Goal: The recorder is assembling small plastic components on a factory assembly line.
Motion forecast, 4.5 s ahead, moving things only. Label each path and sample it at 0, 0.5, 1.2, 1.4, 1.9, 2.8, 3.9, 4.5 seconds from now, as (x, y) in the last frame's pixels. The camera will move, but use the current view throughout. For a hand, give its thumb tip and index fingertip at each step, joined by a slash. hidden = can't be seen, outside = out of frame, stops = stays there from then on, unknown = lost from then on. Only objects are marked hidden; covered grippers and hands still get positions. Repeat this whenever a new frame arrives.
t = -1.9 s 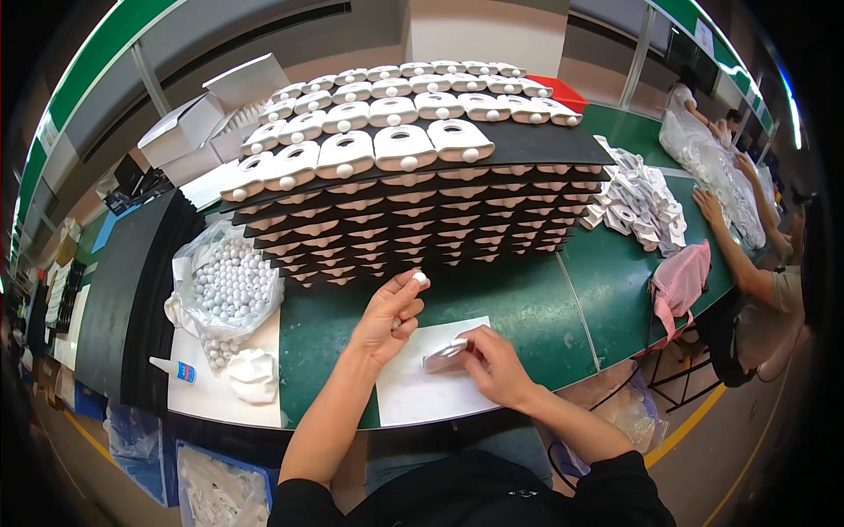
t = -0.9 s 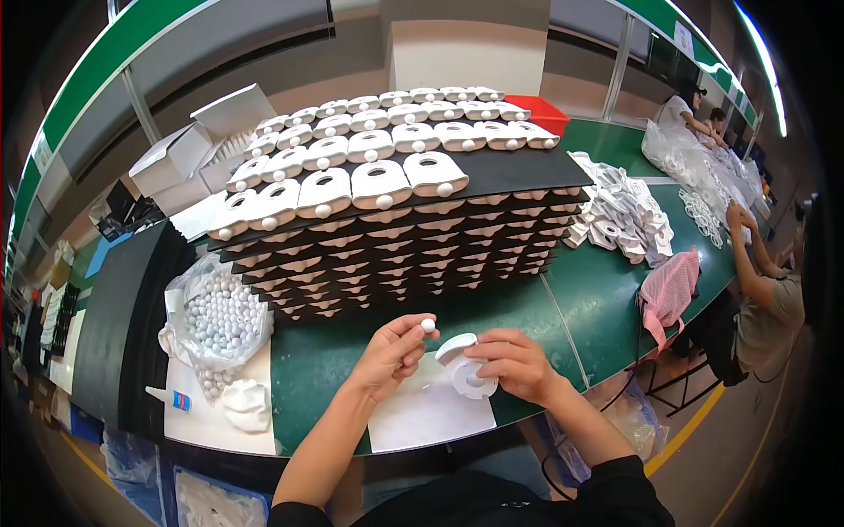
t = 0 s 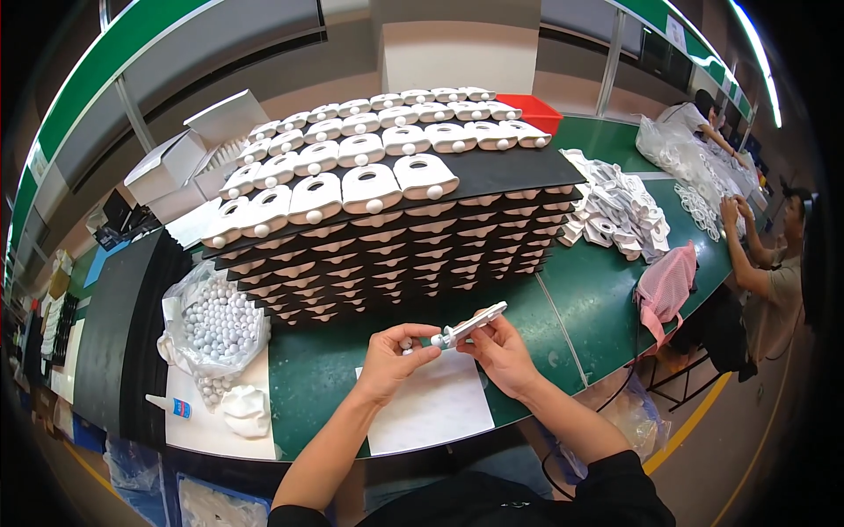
white plastic housing with round hole: (472, 324) (467, 328) (507, 161) (477, 169) stops
white plastic housing with round hole: hidden hidden hidden hidden hidden hidden (581, 240) (554, 329)
small white ball knob: (437, 340) (439, 349) (520, 196) (492, 182) stops
left hand: (440, 353)/(438, 333) (443, 365)/(442, 341) (389, 309)/(416, 313) (391, 313)/(414, 314) (396, 334)/(402, 311) (387, 326)/(396, 306) (394, 324)/(393, 309) (396, 322)/(406, 312)
right hand: (476, 330)/(472, 321) (472, 335)/(467, 325) (525, 160)/(519, 149) (487, 153)/(483, 159) (640, 175)/(646, 167) (615, 212)/(630, 212) (596, 265)/(603, 255) (562, 339)/(560, 314)

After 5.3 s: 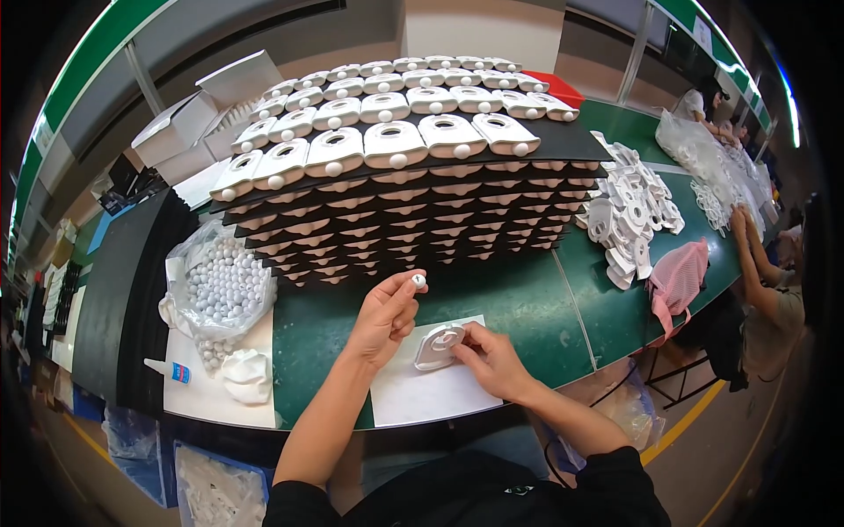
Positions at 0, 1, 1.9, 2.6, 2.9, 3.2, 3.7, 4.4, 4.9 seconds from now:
white plastic housing with round hole: (439, 347) (483, 317) (493, 323) (495, 303) (483, 309) (498, 268) (599, 199) (550, 133) (553, 135)
small white ball knob: (418, 281) (427, 288) (446, 305) (455, 317) (456, 334) (487, 296) (589, 229) (567, 148) (570, 151)
small white ball knob: hidden hidden hidden hidden hidden hidden (386, 322) (404, 290) (403, 289)
left hand: (414, 284)/(423, 275) (423, 293)/(428, 281) (445, 317)/(442, 299) (454, 328)/(455, 302) (463, 350)/(455, 290) (448, 314)/(435, 273) (400, 287)/(400, 269) (400, 278)/(408, 272) (387, 272)/(409, 283)
right hand: (458, 349)/(454, 342) (482, 328)/(477, 317) (496, 322)/(501, 314) (490, 308)/(488, 300) (486, 318)/(481, 302) (503, 285)/(490, 281) (603, 208)/(589, 192) (564, 123)/(559, 127) (600, 225)/(616, 223)

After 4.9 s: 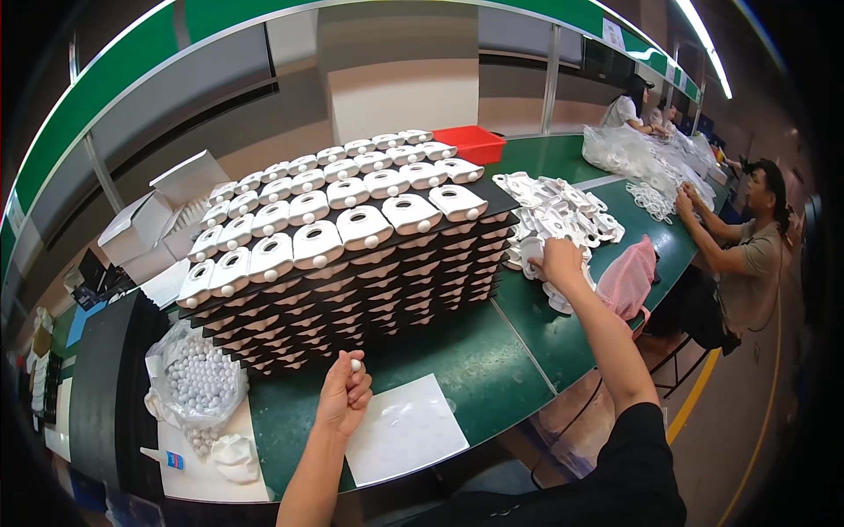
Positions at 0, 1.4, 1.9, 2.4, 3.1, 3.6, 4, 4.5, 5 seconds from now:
white plastic housing with round hole: (533, 257) (405, 404) (404, 405) (409, 400) (428, 389) (438, 352) (428, 352) (419, 357) (465, 269)
small white ball knob: (355, 365) (355, 349) (358, 351) (360, 351) (387, 369) (392, 370) (398, 374) (403, 384) (442, 307)
left hand: (338, 353)/(360, 358) (349, 353)/(358, 349) (354, 356)/(359, 346) (356, 354)/(361, 342) (385, 376)/(385, 362) (393, 376)/(393, 363) (400, 384)/(395, 369) (410, 395)/(400, 386) (411, 401)/(396, 354)
right hand: (534, 261)/(550, 254) (421, 407)/(416, 401) (419, 408)/(415, 399) (419, 406)/(414, 397) (444, 392)/(451, 386) (436, 361)/(435, 349) (432, 359)/(424, 347) (426, 368)/(417, 357) (489, 277)/(488, 251)

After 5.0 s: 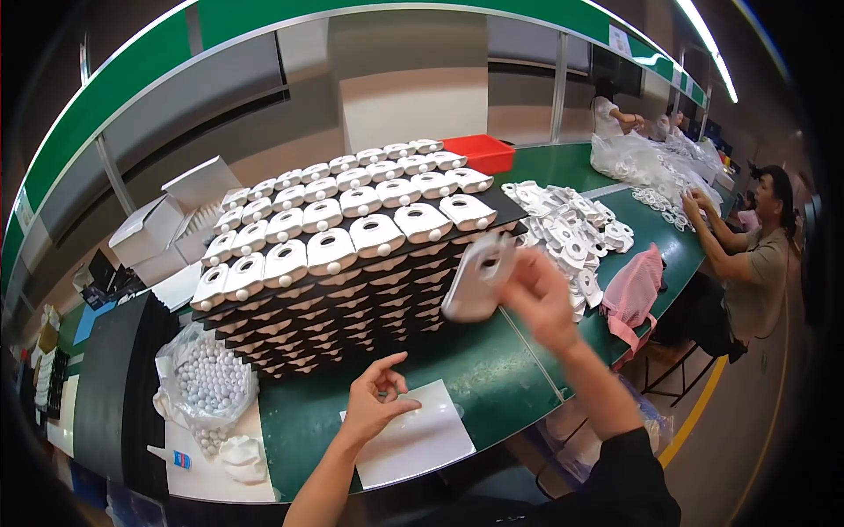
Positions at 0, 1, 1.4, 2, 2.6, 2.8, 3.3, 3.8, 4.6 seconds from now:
white plastic housing with round hole: (479, 277) (500, 200) (501, 199) (501, 199) (501, 199) (501, 199) (501, 199) hidden hidden
small white ball knob: (455, 314) (514, 210) (519, 209) (519, 209) (519, 209) (519, 209) hidden hidden hidden
black foam sheet: (105, 385) (105, 385) (105, 385) (105, 385) (108, 382) (85, 337) (297, 140) (358, 195) (346, 199)
left hand: (422, 406)/(408, 359) (401, 375)/(405, 364) (330, 385)/(331, 378) (165, 361)/(138, 347) (130, 417)/(111, 412) (72, 384)/(68, 382) (188, 248)/(207, 197) (261, 285)/(249, 234) (173, 272)/(197, 260)
right hand: (502, 285)/(501, 259) (520, 175)/(517, 179) (537, 288)/(534, 286) (529, 296)/(527, 293) (524, 301)/(522, 297) (519, 302)/(517, 299) (519, 305)/(518, 302) (531, 292)/(530, 284) (538, 187)/(517, 179)

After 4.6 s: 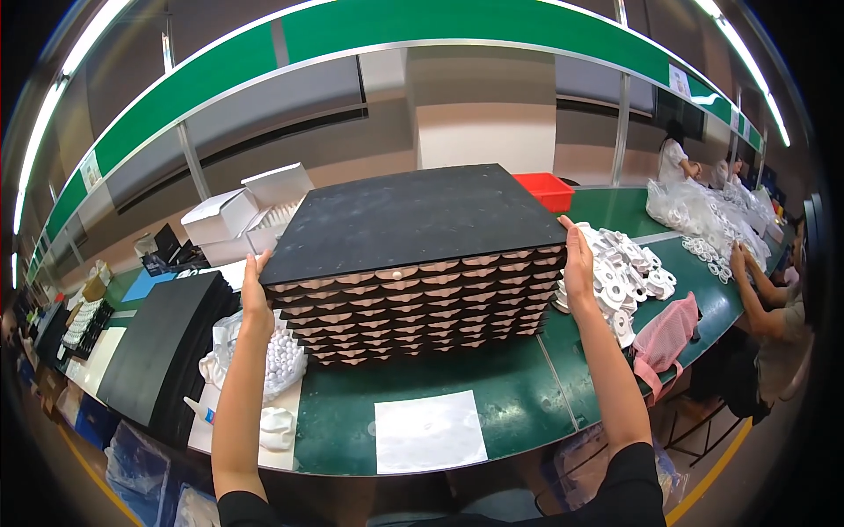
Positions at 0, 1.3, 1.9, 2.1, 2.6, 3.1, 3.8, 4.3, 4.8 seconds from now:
left hand: (250, 256)/(272, 251) (416, 280)/(409, 236) (374, 508)/(374, 501) outside outside outside (339, 515)/(344, 515) (334, 518)/(339, 520) outside
right hand: (577, 227)/(562, 219) (577, 316)/(573, 312) (575, 317)/(568, 312) (572, 317)/(566, 312) (579, 327)/(574, 323) (576, 330)/(574, 326) (570, 333)/(569, 329) unknown

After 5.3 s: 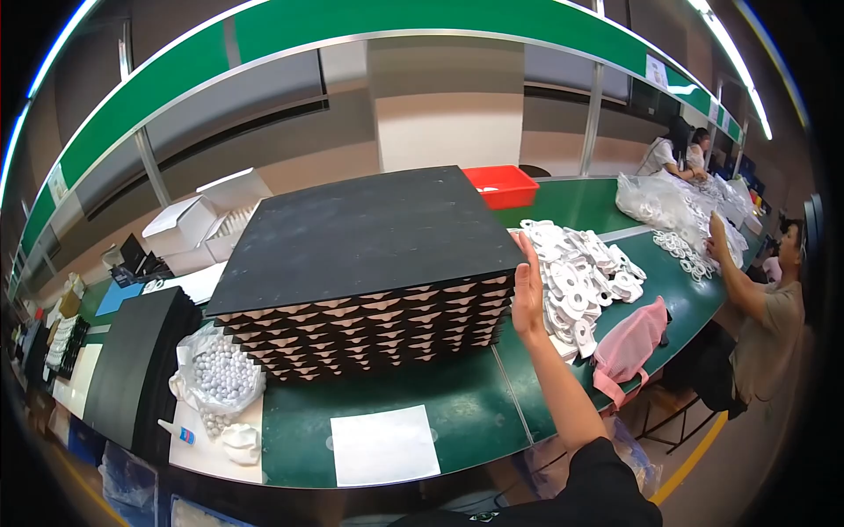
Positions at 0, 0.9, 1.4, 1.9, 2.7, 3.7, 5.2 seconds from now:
small glue bottle with blue label: (182, 433) (182, 433) (182, 433) (182, 434) (410, 458) (399, 420) (412, 395)
white glue bottle cap: (165, 424) (165, 424) (165, 424) (166, 425) (383, 432) (362, 386) (358, 389)
left hand: outside outside (215, 474)/(201, 470) (173, 421)/(155, 421) (376, 439)/(391, 431) (363, 394)/(363, 382) (356, 391)/(360, 389)
right hand: (529, 263)/(523, 237) (554, 309)/(553, 291) (518, 362)/(520, 350) (509, 369)/(511, 357) (416, 441)/(400, 458) (382, 428)/(400, 421) (420, 392)/(418, 391)

